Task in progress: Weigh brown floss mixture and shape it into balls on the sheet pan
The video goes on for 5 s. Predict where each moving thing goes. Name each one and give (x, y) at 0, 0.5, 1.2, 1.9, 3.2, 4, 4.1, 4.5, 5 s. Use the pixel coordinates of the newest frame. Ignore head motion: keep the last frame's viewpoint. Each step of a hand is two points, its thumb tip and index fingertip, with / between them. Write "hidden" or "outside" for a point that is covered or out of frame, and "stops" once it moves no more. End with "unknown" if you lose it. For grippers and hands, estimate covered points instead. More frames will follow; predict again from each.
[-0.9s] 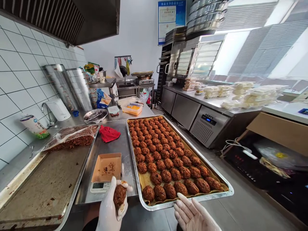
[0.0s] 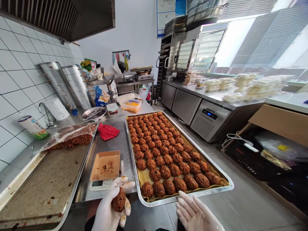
brown floss ball: (118, 200) (115, 200) (114, 202) (119, 202) (124, 207) (148, 175) (149, 175) (149, 177) (163, 178)
left hand: (120, 183)/(125, 180) (120, 189)/(118, 180) (115, 184)/(121, 192) (124, 195)/(124, 193) (136, 206)/(130, 199) (146, 180)/(154, 171) (147, 181)/(155, 173) (144, 178)/(155, 171) (157, 181)/(172, 166)
right hand: (188, 196)/(180, 192) (190, 198)/(182, 193) (190, 195)/(182, 190) (189, 196)/(182, 191) (192, 196)/(185, 192) (205, 201)/(196, 198) (209, 202)/(199, 199) (215, 205)/(207, 201) (225, 207)/(216, 203)

